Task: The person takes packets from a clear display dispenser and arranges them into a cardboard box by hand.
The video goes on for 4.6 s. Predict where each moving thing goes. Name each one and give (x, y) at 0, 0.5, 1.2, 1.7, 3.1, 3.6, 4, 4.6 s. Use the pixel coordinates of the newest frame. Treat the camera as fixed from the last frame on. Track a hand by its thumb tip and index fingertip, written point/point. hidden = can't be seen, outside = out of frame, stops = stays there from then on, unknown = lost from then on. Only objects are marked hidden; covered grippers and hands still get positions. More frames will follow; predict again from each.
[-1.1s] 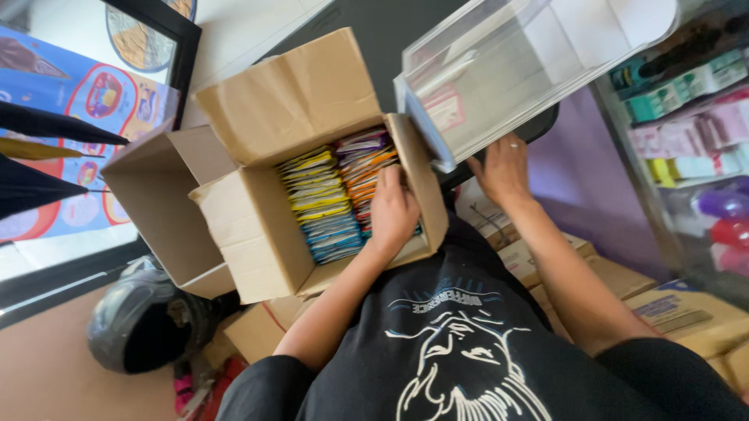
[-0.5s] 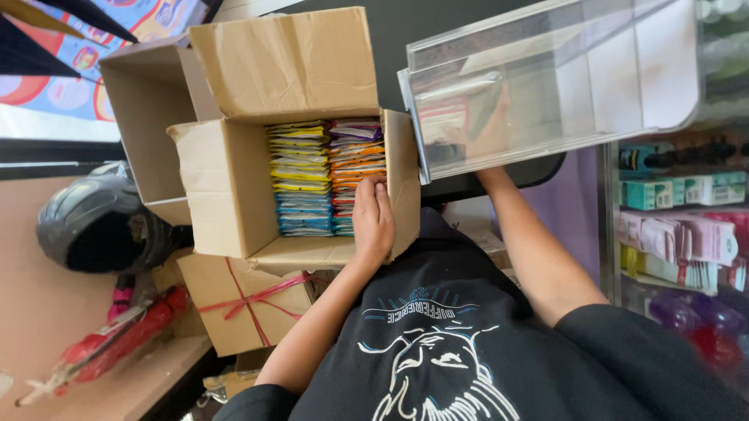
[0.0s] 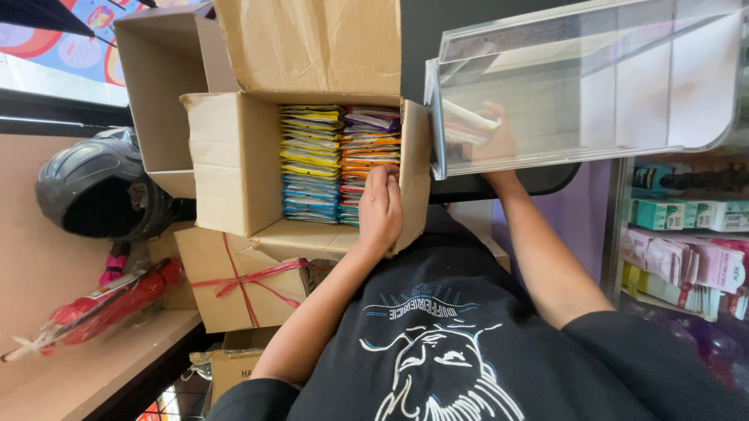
bunch of pink packets: (463, 129) (482, 128) (490, 124) (490, 215) (314, 212) (321, 210) (329, 154) (347, 99)
white and yellow packet: (470, 115) (501, 112) (503, 109) (482, 190) (347, 174) (340, 174) (299, 176) (318, 160)
left hand: (390, 177)/(395, 170) (397, 175)/(399, 169) (399, 193)/(398, 189) (299, 147)/(301, 145) (362, 119)/(367, 91) (373, 132)/(352, 96) (352, 141)/(344, 105) (320, 169)/(315, 147)
right hand: (455, 141)/(488, 101) (477, 135)/(511, 115) (490, 123)/(507, 108) (509, 217)/(518, 206) (338, 214)/(320, 198) (344, 210)/(343, 206) (367, 167)/(357, 148) (365, 106)/(375, 91)

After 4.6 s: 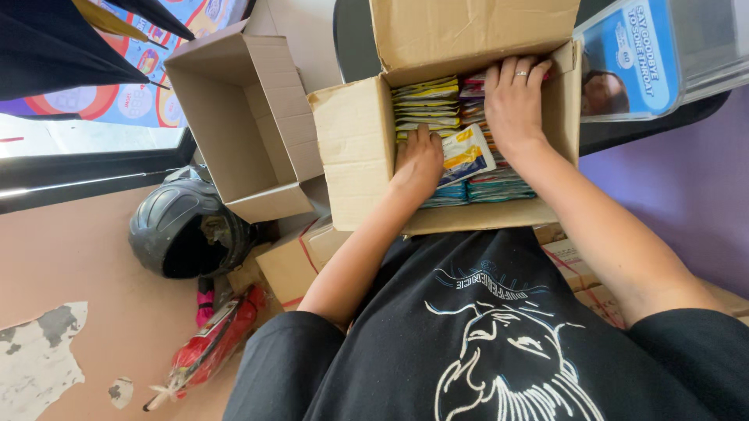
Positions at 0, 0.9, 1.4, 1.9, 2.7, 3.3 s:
cardboard box of colorful packets: (470, 138) (470, 138) (470, 138) (470, 138) (493, 130) (500, 132)
bunch of pink packets: (480, 82) (541, 72) stops
white and yellow packet: (459, 157) (542, 187) (551, 192) (578, 192) stops
left hand: (436, 161)/(432, 137) (516, 196)/(520, 174) (535, 206)/(530, 183) (492, 161)/(490, 146) (436, 164)/(407, 133) (438, 156)/(409, 128)
right hand: (496, 88)/(509, 70) (543, 197)/(545, 165) (558, 188)/(560, 157) (604, 154)/(615, 137) (617, 143)/(635, 156) (626, 134)/(643, 144)

